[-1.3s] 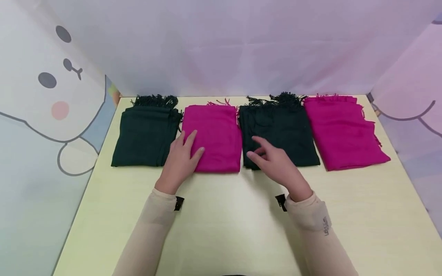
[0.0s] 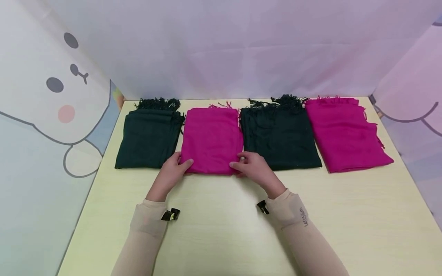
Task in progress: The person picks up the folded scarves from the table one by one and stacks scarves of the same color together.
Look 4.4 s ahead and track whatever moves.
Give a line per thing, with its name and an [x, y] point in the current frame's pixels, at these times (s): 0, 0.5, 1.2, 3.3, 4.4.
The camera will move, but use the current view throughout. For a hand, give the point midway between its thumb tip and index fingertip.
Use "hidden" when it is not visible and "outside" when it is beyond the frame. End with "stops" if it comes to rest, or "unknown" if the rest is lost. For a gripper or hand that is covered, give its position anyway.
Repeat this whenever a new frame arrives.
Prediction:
folded magenta scarf: [213, 140] [212, 141] [212, 147] stops
left hand: [188, 157] [185, 164] [181, 176] [335, 169] [346, 168]
right hand: [233, 161] [232, 163] [233, 170] unknown

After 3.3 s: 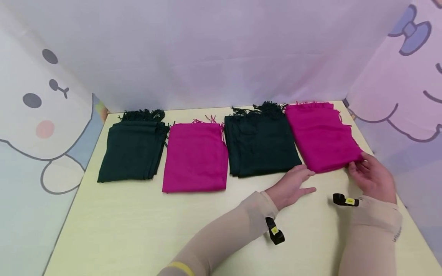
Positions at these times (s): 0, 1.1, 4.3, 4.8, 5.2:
folded magenta scarf: [323, 137] [327, 139] [359, 146] [357, 141] [336, 136]
left hand: [313, 169] [323, 168] [323, 137] [317, 132] [296, 127]

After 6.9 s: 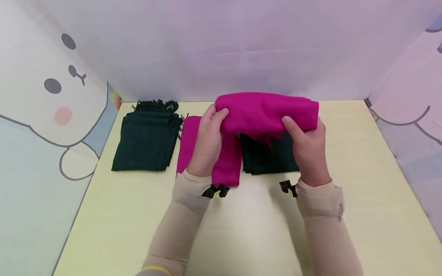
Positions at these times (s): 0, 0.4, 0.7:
folded magenta scarf: [266, 114] [247, 109] [242, 99]
left hand: [228, 107] [210, 102] [205, 92]
right hand: [290, 110] [270, 103] [267, 92]

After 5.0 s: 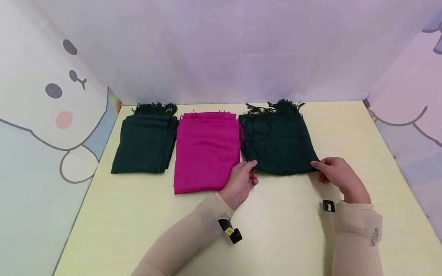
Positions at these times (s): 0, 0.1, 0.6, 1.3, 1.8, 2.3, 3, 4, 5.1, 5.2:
folded dark green scarf: [278, 142] [279, 143] [283, 149] [285, 161] stops
folded dark green scarf: [144, 142] [144, 142] [144, 142] [144, 142] [144, 142] [144, 142] [144, 142] [145, 140] [144, 154] [143, 153]
left hand: [255, 164] [255, 165] [255, 172] [260, 191] [200, 169] [131, 163] [110, 161] [114, 151] [112, 170] [111, 170]
right hand: [318, 169] [320, 170] [327, 177] [315, 160] [249, 154] [188, 176] [158, 168] [156, 166] [146, 168] [147, 167]

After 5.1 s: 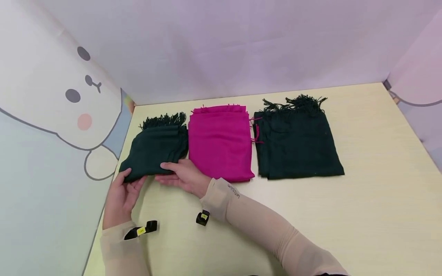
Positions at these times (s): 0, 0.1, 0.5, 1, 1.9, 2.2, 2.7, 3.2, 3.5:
folded dark green scarf: [156, 150] [156, 149] [153, 149] [144, 152] [150, 144] [161, 138] [184, 128] [218, 119] [240, 116]
left hand: [127, 167] [127, 167] [125, 163] [117, 161] [123, 156] [134, 152] [158, 144] [188, 134] [206, 127]
right hand: [159, 164] [160, 163] [162, 155] [160, 152] [174, 139] [186, 131] [211, 119] [245, 114] [264, 110]

